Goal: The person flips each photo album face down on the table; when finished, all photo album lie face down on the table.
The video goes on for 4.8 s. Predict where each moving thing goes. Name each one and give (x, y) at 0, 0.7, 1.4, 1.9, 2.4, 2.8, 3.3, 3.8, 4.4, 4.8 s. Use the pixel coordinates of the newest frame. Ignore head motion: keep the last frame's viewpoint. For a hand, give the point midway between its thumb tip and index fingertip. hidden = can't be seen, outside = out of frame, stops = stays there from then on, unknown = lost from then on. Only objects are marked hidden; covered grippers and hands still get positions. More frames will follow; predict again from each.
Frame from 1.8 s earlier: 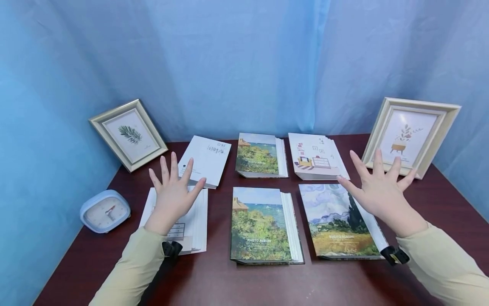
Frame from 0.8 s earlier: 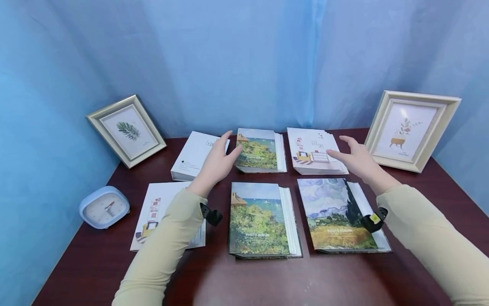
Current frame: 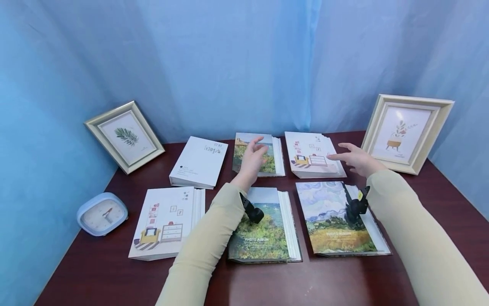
small pink photo album with room illustration: (314, 155) (314, 155) (314, 154) (312, 151) (307, 148) (304, 147) (302, 147) (308, 145) (311, 144) (313, 146)
left hand: (269, 141) (289, 150) (303, 156) (300, 150) (294, 143) (295, 140) (298, 139) (309, 138) (311, 145) (312, 148)
right hand: (336, 150) (335, 159) (334, 161) (329, 161) (320, 160) (314, 158) (310, 154) (316, 142) (319, 137) (324, 141)

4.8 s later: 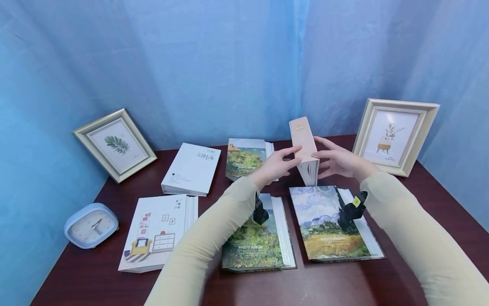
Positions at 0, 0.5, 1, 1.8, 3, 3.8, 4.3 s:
left hand: (304, 152) (308, 153) (306, 156) (310, 162) (313, 181) (314, 183) (309, 182)
right hand: (316, 145) (319, 144) (324, 145) (317, 151) (329, 166) (332, 170) (329, 165)

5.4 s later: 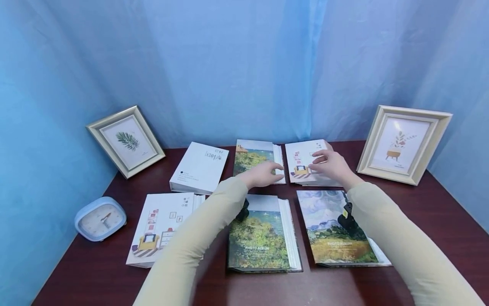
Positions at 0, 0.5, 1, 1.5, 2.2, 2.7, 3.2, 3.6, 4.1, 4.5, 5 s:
small green photo album with coastal painting: (259, 160) (259, 160) (259, 160) (259, 160) (258, 161) (258, 160) (258, 160) (258, 159) (256, 157) (255, 155) (252, 153)
left hand: (287, 172) (262, 164) (254, 167) (251, 169) (250, 171) (249, 171) (249, 169) (249, 168) (248, 163) (248, 160) (245, 156)
right hand: (314, 161) (296, 161) (283, 166) (274, 168) (269, 170) (268, 172) (269, 171) (268, 169) (264, 166) (263, 165) (258, 164)

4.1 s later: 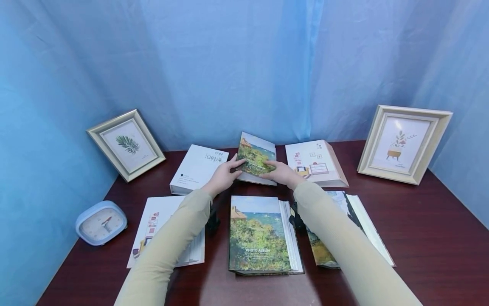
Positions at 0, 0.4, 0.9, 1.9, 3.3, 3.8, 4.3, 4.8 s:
left hand: (248, 165) (248, 161) (245, 157) (253, 151) (258, 157) (262, 157) (262, 161) (262, 171)
right hand: (265, 168) (263, 166) (258, 165) (260, 152) (269, 147) (277, 149) (273, 151) (277, 158)

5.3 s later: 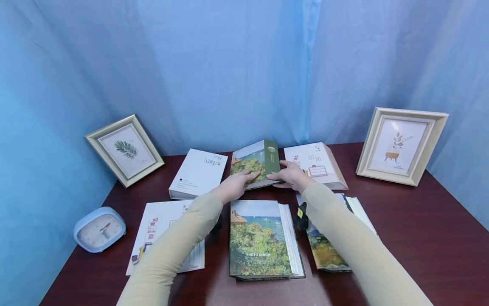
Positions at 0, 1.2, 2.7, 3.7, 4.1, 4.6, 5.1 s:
left hand: (259, 177) (261, 181) (239, 173) (190, 171) (191, 176) stops
right hand: (278, 167) (280, 171) (269, 162) (233, 170) (223, 176) (216, 182) (215, 185)

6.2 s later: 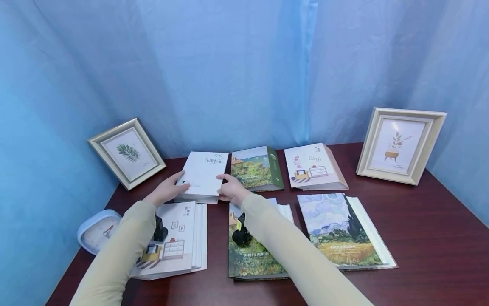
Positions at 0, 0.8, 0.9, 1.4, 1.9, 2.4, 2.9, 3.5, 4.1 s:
small white photo album with lettering: (202, 176) (200, 174) (200, 173) (196, 172) (197, 169) (201, 168) (209, 166) (214, 166) (216, 164)
left hand: (191, 177) (185, 171) (184, 171) (182, 167) (187, 162) (195, 161) (209, 163) (212, 167) (217, 164)
right hand: (221, 182) (222, 181) (221, 182) (216, 184) (214, 174) (214, 166) (221, 160) (226, 158) (229, 159)

